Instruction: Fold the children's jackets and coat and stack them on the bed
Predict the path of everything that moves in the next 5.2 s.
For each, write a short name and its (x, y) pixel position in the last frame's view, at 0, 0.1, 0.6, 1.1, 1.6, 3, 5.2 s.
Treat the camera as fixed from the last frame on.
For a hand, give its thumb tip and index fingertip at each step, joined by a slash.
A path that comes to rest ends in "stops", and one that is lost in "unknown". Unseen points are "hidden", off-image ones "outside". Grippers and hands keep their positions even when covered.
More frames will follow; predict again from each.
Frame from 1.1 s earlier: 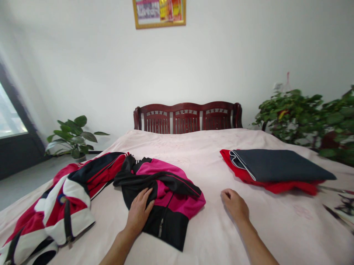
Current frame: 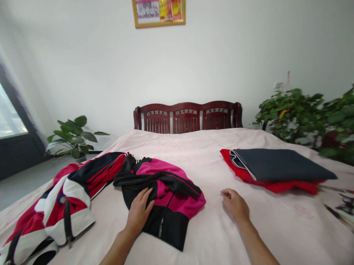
pink and black zip jacket: (162, 195) (162, 195) (162, 195) (162, 195) (162, 195) (164, 195) (183, 151)
left hand: (151, 199)/(152, 189) (152, 199)/(153, 189) (152, 199)/(153, 189) (151, 199)/(153, 189) (152, 199)/(153, 189) (142, 205)/(146, 200) (127, 134)/(127, 133)
right hand: (227, 197)/(222, 193) (227, 197)/(222, 193) (228, 197)/(222, 192) (229, 196)/(224, 190) (226, 193)/(224, 187) (193, 205)/(192, 188) (241, 108)/(243, 102)

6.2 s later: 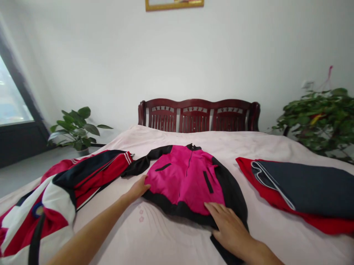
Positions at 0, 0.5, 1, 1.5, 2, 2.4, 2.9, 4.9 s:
pink and black zip jacket: (185, 181) (190, 199) (189, 200) (190, 202) (190, 205) (191, 203) hidden (192, 200)
left hand: (150, 184)/(150, 176) (137, 214)/(140, 207) (140, 214)/(143, 202) (146, 202)/(147, 192) (140, 204)/(142, 195) (165, 215)/(166, 200) (162, 216)/(165, 202) (212, 255)/(218, 246)
right hand: (221, 231)/(202, 206) (256, 236)/(241, 232) (256, 210)/(250, 195) (238, 214)/(236, 198) (252, 229)/(246, 217) (226, 225)/(222, 210) unknown

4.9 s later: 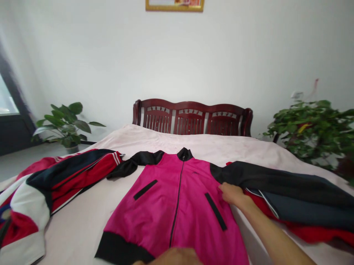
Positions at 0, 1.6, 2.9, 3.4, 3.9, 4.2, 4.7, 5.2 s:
pink and black zip jacket: (179, 205) (181, 199) (178, 195) (178, 194) (179, 193) (179, 185) (179, 191) (179, 190)
left hand: outside/(199, 255) (87, 154)/(82, 146) (118, 235)/(124, 233) (111, 243)/(128, 235) (140, 239)/(147, 224) (141, 203)/(147, 200) (134, 252)/(143, 244) (129, 235)/(134, 237)
right hand: (221, 187)/(219, 189) (161, 228)/(159, 216) outside/(211, 253) (225, 259)/(210, 239) (193, 255)/(184, 243) (203, 210)/(192, 195) (203, 246)/(193, 236) (211, 263)/(208, 262)

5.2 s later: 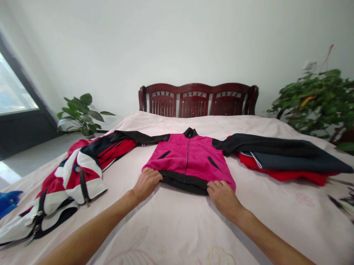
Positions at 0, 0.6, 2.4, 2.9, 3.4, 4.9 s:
pink and black zip jacket: (188, 160) (188, 168) stops
left hand: (157, 180)/(160, 181) (172, 198)/(180, 187) (175, 195)/(175, 189) unknown
right hand: (212, 192)/(210, 193) (200, 164)/(199, 170) (186, 155)/(185, 163) (186, 142)/(189, 140) (185, 152)/(185, 147) (235, 197)/(232, 189)

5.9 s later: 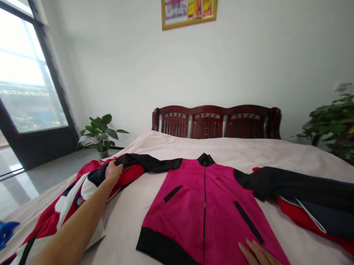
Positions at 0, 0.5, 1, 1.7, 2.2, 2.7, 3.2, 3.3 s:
pink and black zip jacket: hidden hidden (204, 202) (204, 205) (218, 202) (221, 201) (220, 207) (219, 208)

